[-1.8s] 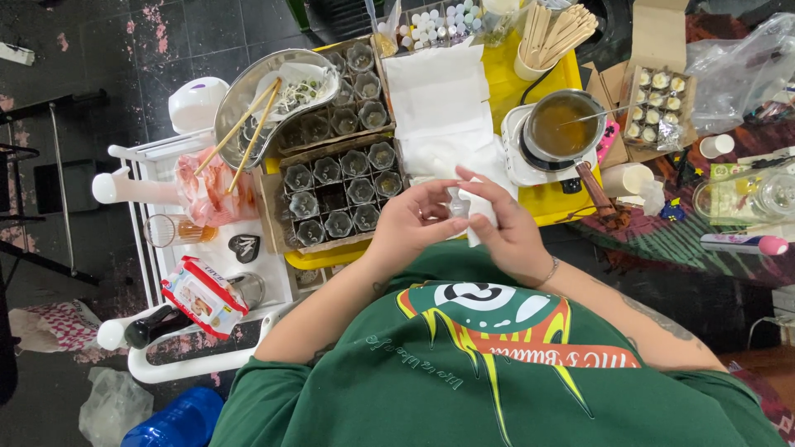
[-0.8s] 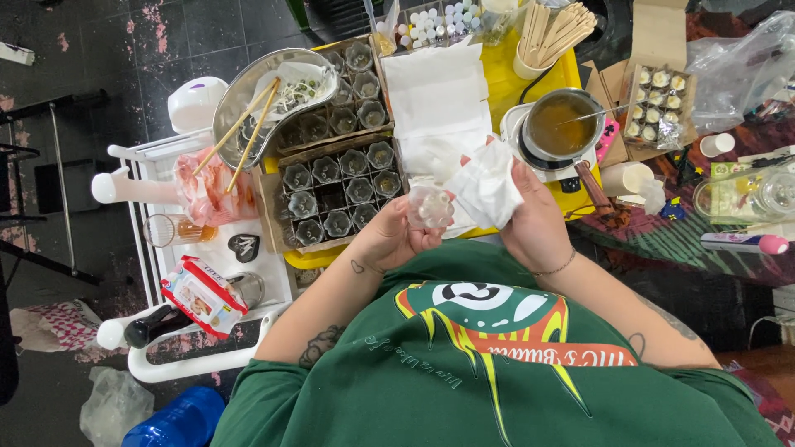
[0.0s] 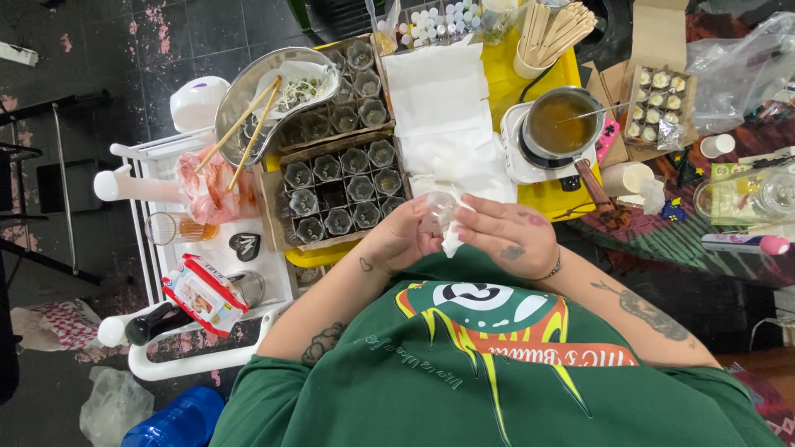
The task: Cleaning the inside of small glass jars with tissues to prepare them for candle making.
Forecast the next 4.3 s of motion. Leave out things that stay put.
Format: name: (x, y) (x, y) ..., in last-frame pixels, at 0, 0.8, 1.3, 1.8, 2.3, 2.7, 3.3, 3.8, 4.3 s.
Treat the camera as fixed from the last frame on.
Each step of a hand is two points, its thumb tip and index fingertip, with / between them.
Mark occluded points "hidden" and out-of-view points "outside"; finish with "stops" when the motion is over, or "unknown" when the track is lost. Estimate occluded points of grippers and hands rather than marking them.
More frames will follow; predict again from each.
white tissue: (453, 231) (500, 204) (459, 205) (471, 211) (463, 226) (491, 217) (488, 220) (486, 222) (497, 215)
small hexagonal glass jar: (439, 214) (426, 205) (443, 210) (457, 224) (426, 232) (328, 205) stops
left hand: (430, 200)/(455, 201) (401, 196)/(437, 193) (440, 199)/(454, 190) (468, 242)/(462, 202) (439, 242)/(423, 211) (347, 208)/(321, 192) (346, 226)/(322, 215) (355, 239)/(327, 228) (344, 228)/(318, 220)
right hand: (474, 233)/(461, 228) (510, 192)/(509, 173) (461, 227)/(469, 181) (480, 191)/(464, 202) (465, 195)/(460, 223) (511, 182)/(472, 194) (510, 185)/(472, 198) (506, 189)/(473, 200) (517, 184)/(481, 194)

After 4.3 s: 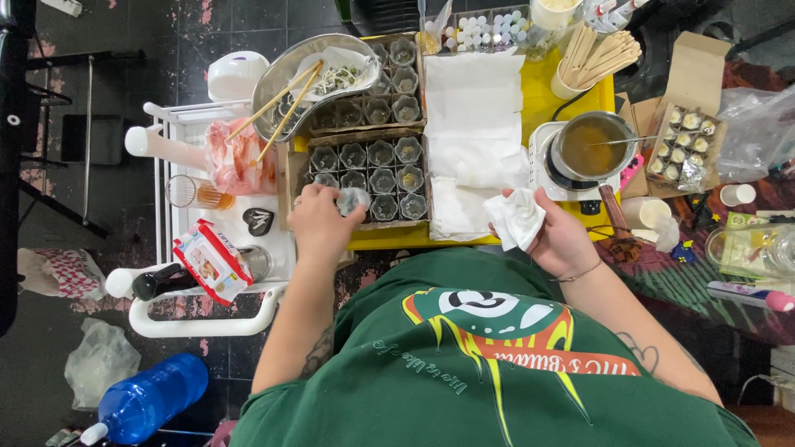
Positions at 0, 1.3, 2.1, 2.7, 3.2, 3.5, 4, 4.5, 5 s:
white tissue: (515, 219) (489, 212) (513, 195) (485, 193) (496, 196) (500, 202) (498, 194) (482, 215) (486, 210)
small hexagonal glass jar: (353, 201) (467, 219) (450, 197) (474, 192) (467, 192) (467, 193) (469, 194) (466, 198) (476, 213)
left hand: (360, 209)/(336, 197) (456, 203)/(473, 208) (437, 188)/(452, 181) (464, 197)/(460, 169) (468, 208)/(459, 172) (474, 214)/(460, 176) (471, 207)/(461, 179) (459, 193)/(464, 182) (482, 232)/(472, 191)
right hand: (541, 189)/(503, 195) (508, 196)/(498, 180) (538, 180)/(535, 159) (485, 222)/(496, 162) (530, 190)/(498, 162) (532, 199)/(502, 170) (500, 214)/(499, 168) (499, 233)/(477, 205) (492, 206)/(480, 189)

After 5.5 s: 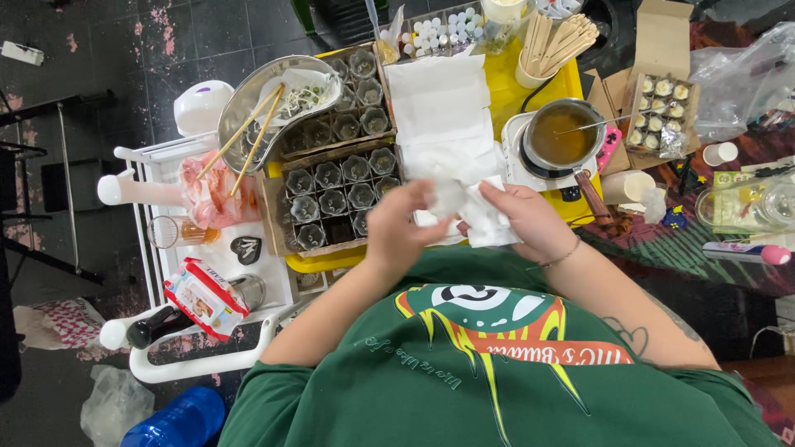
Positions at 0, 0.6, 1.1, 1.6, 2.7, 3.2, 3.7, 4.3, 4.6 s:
white tissue: (487, 217) (483, 206) (468, 218) (480, 215) (477, 223) (486, 225) (488, 224) (478, 207) (465, 216)
small hexagonal glass jar: (445, 197) (442, 205) (442, 218) (354, 223) (347, 231) stops
small hexagonal glass jar: (311, 236) (311, 236) (311, 236) (311, 236) (311, 236) (316, 237) (334, 218) (444, 208) (448, 220)
left hand: (445, 218)/(428, 183) (418, 195)/(448, 199) (427, 210)/(448, 209) (365, 229)/(344, 211) (331, 247)/(299, 241) (336, 248)/(306, 238) (338, 226)/(325, 211) (430, 201)/(443, 196) (438, 207)/(454, 211)
right hand: (485, 185)/(464, 196) (490, 201)/(466, 194) (494, 226)/(472, 218) (491, 206)/(487, 197) (491, 207)/(486, 199) (500, 209)/(495, 201) (502, 209)/(498, 200) (495, 201)/(480, 188) (475, 220)/(467, 203)

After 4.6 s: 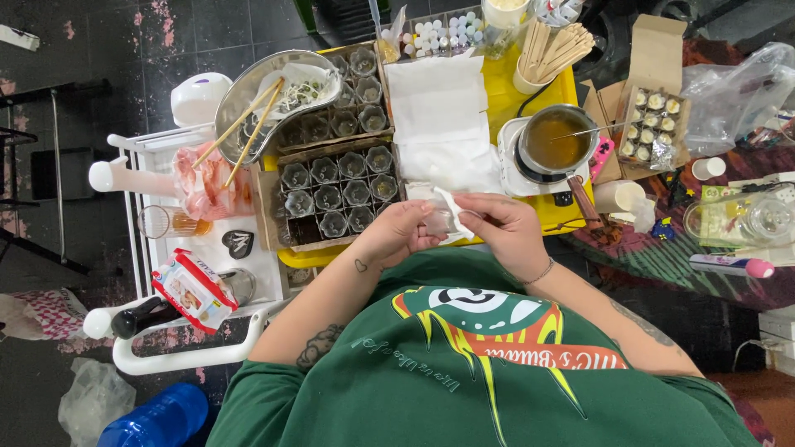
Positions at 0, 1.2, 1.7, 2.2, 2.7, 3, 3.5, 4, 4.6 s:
white tissue: (455, 215) (460, 218) (479, 213) (481, 225) (489, 212) (479, 219) (470, 210) (463, 224) (484, 226)
small hexagonal glass jar: (437, 219) (443, 228) (445, 226) (456, 231) (456, 211) (451, 215) (452, 201) (448, 225) (309, 237)
left hand: (428, 205)/(444, 210) (433, 210)/(448, 215) (432, 202)/(457, 220) (443, 208)/(467, 217) (439, 202)/(455, 192) (437, 203)/(452, 197) (448, 214)/(445, 187) (456, 243)/(446, 208) (325, 243)/(302, 223)
right hand: (464, 220)/(457, 202) (471, 219)/(465, 206) (492, 212)/(483, 191) (484, 219)/(475, 202) (501, 205)/(492, 183) (485, 223)/(480, 203) (489, 215)/(485, 202) (467, 204)/(448, 205) (500, 191)/(470, 190)

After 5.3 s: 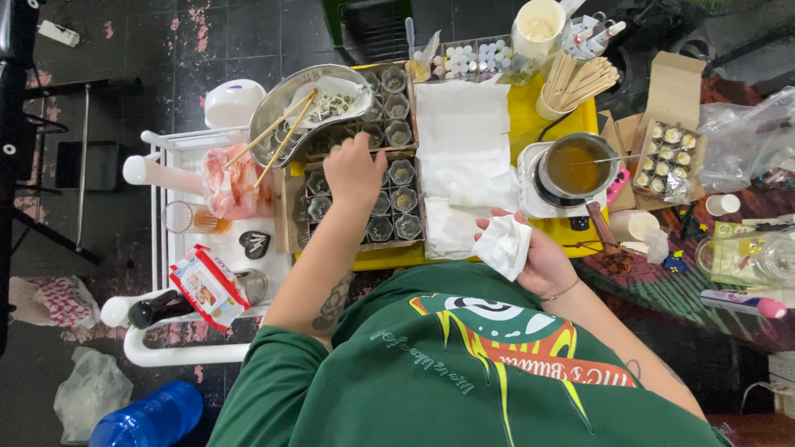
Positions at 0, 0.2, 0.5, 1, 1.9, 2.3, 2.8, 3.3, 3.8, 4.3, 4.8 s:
white tissue: (502, 246) (502, 248) (502, 249) (502, 248) (504, 249) (505, 250) (507, 251) (501, 215) (499, 237) (492, 236) (516, 249)
small hexagonal glass jar: (370, 135) (370, 135) (370, 135) (370, 135) hidden hidden hidden (487, 222) (492, 237) (483, 230) (512, 233)
left hand: (384, 155)/(366, 145) (365, 136)/(344, 101) (347, 142)/(322, 58) (346, 127)/(292, 58) (388, 129)/(365, 101) (384, 150)/(363, 145) (381, 150)/(358, 142) (488, 238)/(476, 202) (491, 253)/(487, 221) (488, 245)/(480, 208) (360, 152)/(312, 85)
right hand: (521, 214)/(493, 211) (520, 216)/(492, 213) (520, 218)/(492, 215) (518, 218)/(491, 215) (523, 218)/(495, 216) (523, 220)/(496, 217) (524, 221)/(497, 218) (521, 191)/(492, 177) (494, 213)/(478, 220) (501, 203)/(476, 203) (521, 209)/(503, 220)

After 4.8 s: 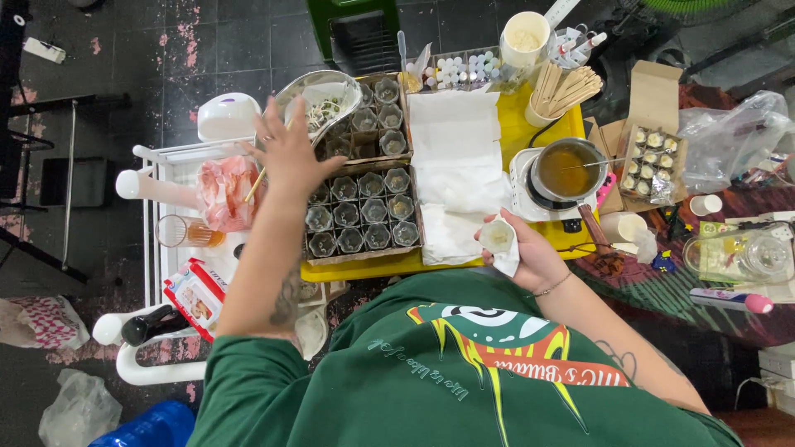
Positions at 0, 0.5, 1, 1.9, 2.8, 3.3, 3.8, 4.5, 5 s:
white tissue: (503, 251) (508, 255) (503, 256) (487, 233) (478, 232) (485, 237) (516, 210) (478, 242) (487, 225)
small hexagonal glass jar: (498, 235) (503, 241) (497, 242) (484, 221) (466, 233) (476, 240) (463, 228) (454, 239) (396, 189)
left hand: (347, 159)/(297, 95) (314, 155)/(274, 79) (319, 156)/(287, 76) (489, 246)/(483, 197) (472, 245)/(473, 211) (480, 248)/(482, 217) (450, 228)/(465, 225) (451, 241)/(466, 237) (406, 204)/(388, 183)
right hand: (507, 212)/(490, 223) (515, 218)/(496, 228) (508, 219)/(489, 228) (498, 196)/(478, 200) (490, 215)/(468, 201) (495, 205)/(480, 208) (577, 196)/(528, 161) (487, 245)/(466, 218) (500, 212)/(485, 195)

